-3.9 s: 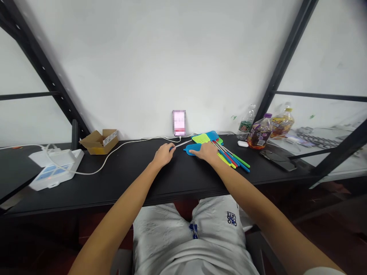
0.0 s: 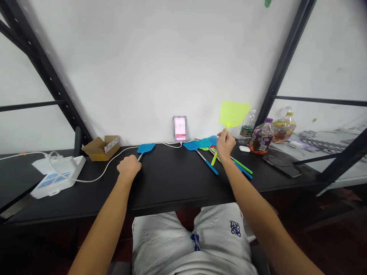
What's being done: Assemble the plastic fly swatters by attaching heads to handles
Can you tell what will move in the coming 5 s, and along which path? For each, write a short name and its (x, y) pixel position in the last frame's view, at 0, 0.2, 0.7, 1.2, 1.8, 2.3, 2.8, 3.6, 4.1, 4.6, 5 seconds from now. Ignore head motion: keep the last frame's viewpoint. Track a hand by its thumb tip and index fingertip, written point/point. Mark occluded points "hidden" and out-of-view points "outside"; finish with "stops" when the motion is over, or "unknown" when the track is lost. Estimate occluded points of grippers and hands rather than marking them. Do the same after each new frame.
metal swatter handle with blue grip: (137, 161) (137, 162) (138, 162) (135, 169) stops
lime green fly swatter head: (233, 114) (235, 118) (231, 127) (234, 125) (213, 135) (222, 129) (183, 145) (178, 148) (179, 158) (185, 160) (185, 160)
thin metal swatter rod: (225, 135) (225, 138) (211, 141) (212, 139) (196, 147) (211, 151) (206, 163) (203, 164) (205, 163) (194, 156) (197, 147)
lime green handle grip: (214, 158) (213, 159) (197, 149) (200, 146) (187, 155) (180, 154) (177, 157) (172, 162) (170, 152) (175, 150) (179, 154)
left hand: (138, 164)/(134, 162) (139, 164)/(134, 161) (144, 162)/(136, 161) (163, 152)/(160, 149) (189, 156)/(186, 160) (182, 154)/(181, 156) (170, 141)/(171, 150) (176, 147)/(172, 150) (174, 154)/(169, 153) (177, 152)/(178, 153) (181, 154)/(183, 153)
right hand: (226, 130)/(218, 136) (229, 131)/(218, 139) (212, 135)/(209, 139) (216, 133)/(212, 138) (197, 140)/(197, 147) (215, 134)/(212, 141) (193, 156)/(196, 157) (187, 154)/(193, 161) (195, 148)/(198, 152) (200, 139)/(199, 148) (211, 135)/(206, 142)

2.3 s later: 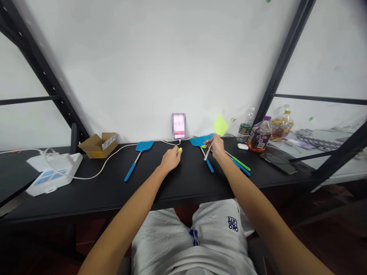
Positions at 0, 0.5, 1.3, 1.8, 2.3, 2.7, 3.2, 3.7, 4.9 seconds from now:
lime green fly swatter head: (221, 126) (182, 142) (177, 145) (178, 155) (183, 157) (183, 157) (183, 157) (183, 157) (205, 138)
thin metal swatter rod: (210, 148) (204, 161) (201, 162) (203, 161) (193, 154) (195, 144) (193, 145) (187, 139) (185, 144)
lime green handle grip: (179, 151) (176, 154) (170, 159) (169, 149) (174, 148) (177, 151) (179, 153) (177, 148) (173, 150)
left hand: (181, 151)/(180, 154) (169, 139)/(170, 147) (174, 144)/(170, 147) (173, 152)/(168, 151) (176, 150)/(176, 151) (180, 152)/(182, 150) (183, 153)/(186, 153) (179, 149)/(179, 150) (177, 150)/(178, 151)
right hand: (214, 131)/(211, 139) (191, 153)/(195, 154) (185, 152)/(191, 158) (193, 145)/(196, 150) (199, 136)/(198, 145) (210, 132)/(205, 139) (203, 134)/(200, 140) (186, 148)/(188, 148) (205, 132)/(209, 139)

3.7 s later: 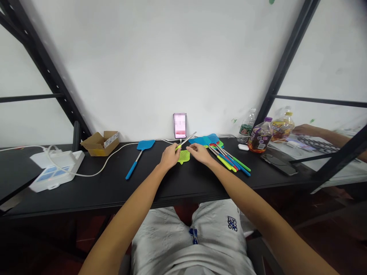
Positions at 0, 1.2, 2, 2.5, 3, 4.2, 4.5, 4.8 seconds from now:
lime green fly swatter head: (184, 157) (206, 137) (205, 139) (205, 140) (204, 140) (201, 139) (197, 137) (161, 113)
thin metal swatter rod: (188, 138) (187, 143) (187, 146) (187, 147) (187, 147) (184, 147) (181, 146) (157, 133)
lime green handle grip: (178, 147) (175, 149) (176, 151) (175, 152) (176, 152) (159, 157) (156, 159) (150, 163)
left hand: (180, 148)/(180, 149) (178, 149)/(179, 150) (181, 150)/(181, 151) (181, 150)/(182, 151) (181, 150)/(182, 153) (179, 150)/(180, 152) (177, 149)/(178, 148) (157, 139)/(157, 140)
right hand: (187, 147)/(189, 148) (206, 131)/(210, 139) (205, 134)/(209, 141) (204, 134)/(208, 142) (204, 134)/(208, 142) (200, 135)/(206, 139) (202, 133)/(204, 135) (203, 142)/(205, 145)

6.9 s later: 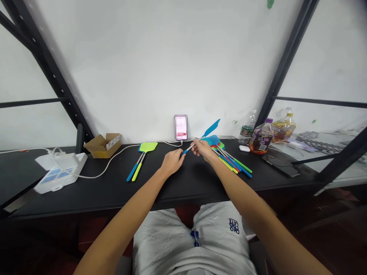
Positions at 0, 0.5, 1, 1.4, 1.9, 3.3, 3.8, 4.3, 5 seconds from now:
blue fly swatter with metal rod: (212, 128) (209, 132) (209, 131) (223, 132) (201, 122) (180, 148) (179, 149) (180, 149) (184, 153)
blue handle grip: (183, 153) (181, 154) (180, 153) (173, 154) (174, 156) (170, 150) (169, 150) (171, 150) hidden
left hand: (185, 155)/(184, 154) (182, 153)/(183, 155) (183, 153)/(184, 154) (176, 153)/(177, 154) (177, 157)/(177, 156) (170, 154)/(175, 145) (170, 152)/(174, 147) (172, 151)/(176, 146) (175, 155)/(178, 147)
right hand: (193, 138)/(192, 145) (188, 144)/(187, 148) (188, 142)/(188, 148) (205, 136)/(205, 141) (200, 137)/(199, 139) (191, 153)/(193, 157) (190, 152)/(194, 157) (189, 147)/(195, 155) (188, 149)/(193, 152)

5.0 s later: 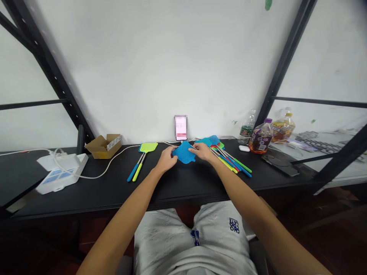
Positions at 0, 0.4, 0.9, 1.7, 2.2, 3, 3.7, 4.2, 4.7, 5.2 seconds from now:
blue fly swatter with metal rod: (185, 153) (176, 147) (175, 146) (177, 147) (184, 133) (220, 127) (215, 129) (209, 136) (208, 133) (206, 132)
blue handle grip: hidden hidden hidden hidden (165, 146) (174, 155) stops
left hand: (176, 155)/(179, 147) (173, 146)/(171, 150) (171, 145)/(169, 149) (173, 146)/(172, 149) (171, 146)/(168, 147) (179, 154)/(179, 155) (180, 155)/(180, 155) stops
right hand: (188, 149)/(194, 152) (193, 146)/(190, 149) (191, 150)/(189, 152) (190, 153)/(188, 156) (194, 143)/(193, 146) (204, 133)/(208, 137) (199, 134)/(202, 138) (192, 139)/(192, 143) (191, 140)/(191, 144) (190, 141)/(193, 146)

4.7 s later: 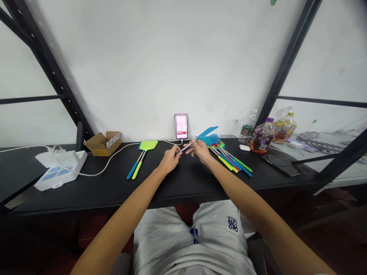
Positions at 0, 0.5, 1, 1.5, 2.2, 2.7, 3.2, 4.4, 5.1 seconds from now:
blue fly swatter with metal rod: (208, 131) (207, 131) (208, 133) (143, 106) (149, 144) stops
blue handle grip: (175, 155) (176, 155) (162, 159) hidden hidden hidden (137, 169) stops
blue fly swatter with metal rod: (203, 141) (203, 141) (203, 141) (203, 141) (202, 141) (196, 121) (213, 130) (226, 133) (182, 134)
blue handle grip: hidden hidden hidden hidden hidden hidden (179, 154) (172, 154) (170, 152)
left hand: (181, 153)/(181, 152) (181, 152)/(182, 152) (181, 152)/(181, 151) (145, 140)/(143, 139) (145, 158)/(140, 155) (154, 149)/(149, 148) (181, 157)/(178, 154) (176, 155)/(173, 157) (173, 152)/(171, 155)
right hand: (191, 138)/(191, 143) (190, 139)/(193, 145) (191, 138)/(193, 146) (206, 144)/(206, 144) (211, 149)/(212, 146) (203, 134)/(201, 132) (197, 136)/(196, 142) (200, 137)/(200, 142) (186, 145)/(187, 151)

